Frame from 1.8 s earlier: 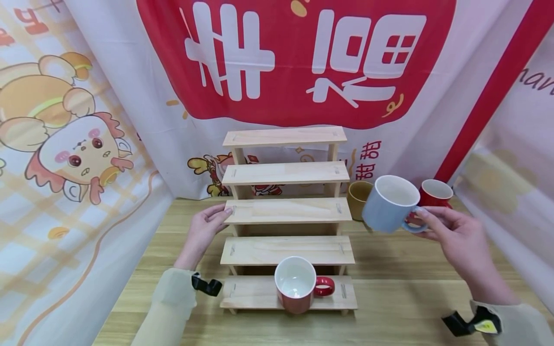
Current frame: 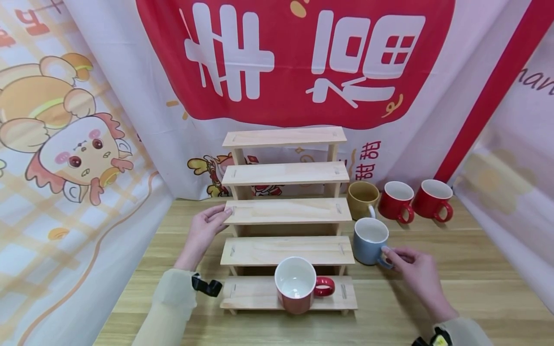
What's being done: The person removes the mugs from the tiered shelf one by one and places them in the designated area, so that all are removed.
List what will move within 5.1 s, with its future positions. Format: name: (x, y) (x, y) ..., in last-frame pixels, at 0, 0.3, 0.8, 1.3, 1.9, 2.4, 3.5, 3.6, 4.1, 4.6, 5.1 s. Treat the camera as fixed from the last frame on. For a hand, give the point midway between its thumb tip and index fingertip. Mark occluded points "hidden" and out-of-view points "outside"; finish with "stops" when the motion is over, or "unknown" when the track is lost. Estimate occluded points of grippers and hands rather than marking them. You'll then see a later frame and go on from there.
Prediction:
right hand: (381, 248) (373, 252) (370, 254) (384, 230) (348, 242) (320, 270) (314, 283) stops

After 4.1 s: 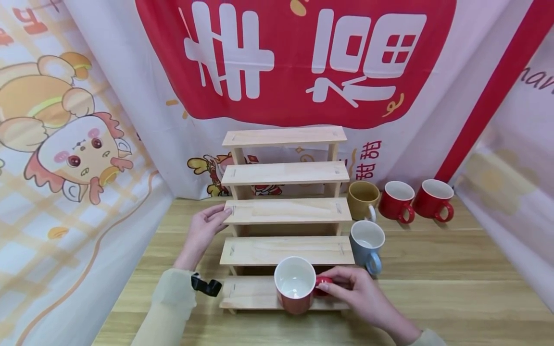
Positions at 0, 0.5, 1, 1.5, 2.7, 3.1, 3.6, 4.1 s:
red mug with white interior: (295, 284) (296, 286) (296, 285) (297, 283) (387, 216) (412, 207) (412, 223) (403, 234)
right hand: (314, 282) (313, 282) (313, 282) (315, 282) (410, 226) (430, 219) (425, 230) (414, 240)

